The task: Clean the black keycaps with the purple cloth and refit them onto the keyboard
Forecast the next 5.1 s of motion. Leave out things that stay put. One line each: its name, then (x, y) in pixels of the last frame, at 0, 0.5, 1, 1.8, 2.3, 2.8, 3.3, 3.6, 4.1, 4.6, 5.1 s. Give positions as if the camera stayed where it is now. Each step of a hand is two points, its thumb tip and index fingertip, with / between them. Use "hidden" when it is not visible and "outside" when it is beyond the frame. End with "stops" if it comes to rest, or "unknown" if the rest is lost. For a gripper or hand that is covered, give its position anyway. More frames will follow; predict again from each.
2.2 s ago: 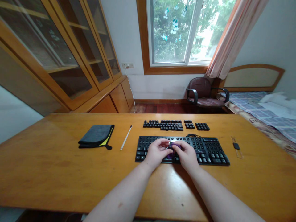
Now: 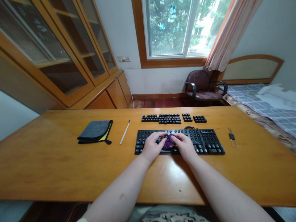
purple cloth: (169, 142) (168, 142) (175, 136) (173, 137) stops
black keycap: (166, 137) (165, 136) (159, 140) (158, 143) (157, 142) hidden hidden hidden hidden hidden hidden
left hand: (164, 139)/(167, 134) (164, 138)/(164, 134) (156, 142)/(162, 135) (157, 143)/(161, 140) (157, 143)/(160, 142) (158, 144)/(160, 142) (156, 143)/(160, 143) (157, 143)/(160, 144) (157, 142)/(160, 141) stops
right hand: (172, 137)/(170, 136) (171, 137)/(169, 137) (181, 130)/(179, 130) (179, 131)/(177, 130) stops

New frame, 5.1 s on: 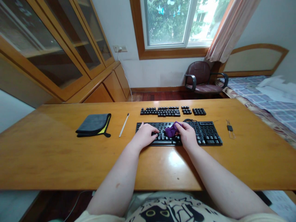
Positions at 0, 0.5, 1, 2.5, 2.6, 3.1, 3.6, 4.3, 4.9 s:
black keycap: hidden hidden hidden hidden hidden (159, 115) (163, 125) (167, 129) (168, 130)
left hand: (157, 135)/(159, 133) (156, 133)/(159, 132) (156, 134)/(159, 133) (160, 116)/(160, 116) (160, 116)/(160, 115) (159, 117)/(160, 117) (162, 124)/(164, 122) (166, 131)/(166, 126) (168, 132)/(167, 126)
right hand: (176, 124)/(174, 124) (176, 124)/(174, 124) (176, 124)/(174, 124) (175, 124)/(173, 124) (175, 124)/(172, 125) (175, 124)/(173, 124) (173, 125)/(170, 123) (168, 134)/(167, 125) (171, 130)/(170, 130)

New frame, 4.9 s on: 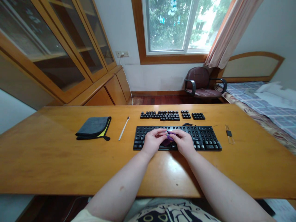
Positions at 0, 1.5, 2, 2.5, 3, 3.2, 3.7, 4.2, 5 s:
purple cloth: (169, 139) (169, 135) (169, 137) (170, 136) (171, 133) (168, 136) (168, 137) (170, 137) (168, 139)
right hand: (170, 135)/(169, 134) (170, 135)/(168, 127) (170, 134)/(168, 133) (171, 133)/(170, 132) (174, 130)/(170, 127) (167, 137)/(167, 132) (169, 133)/(168, 134) (173, 130)/(171, 129) (169, 134)/(169, 134)

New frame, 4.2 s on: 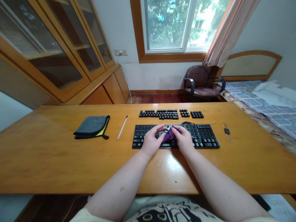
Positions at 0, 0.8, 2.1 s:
black keycap: (166, 131) (165, 132) (160, 135)
left hand: (165, 134)/(165, 125) (165, 134)/(167, 128) (159, 135)/(163, 132)
right hand: (172, 128)/(170, 128) (168, 133)/(167, 132) (170, 130)/(170, 129)

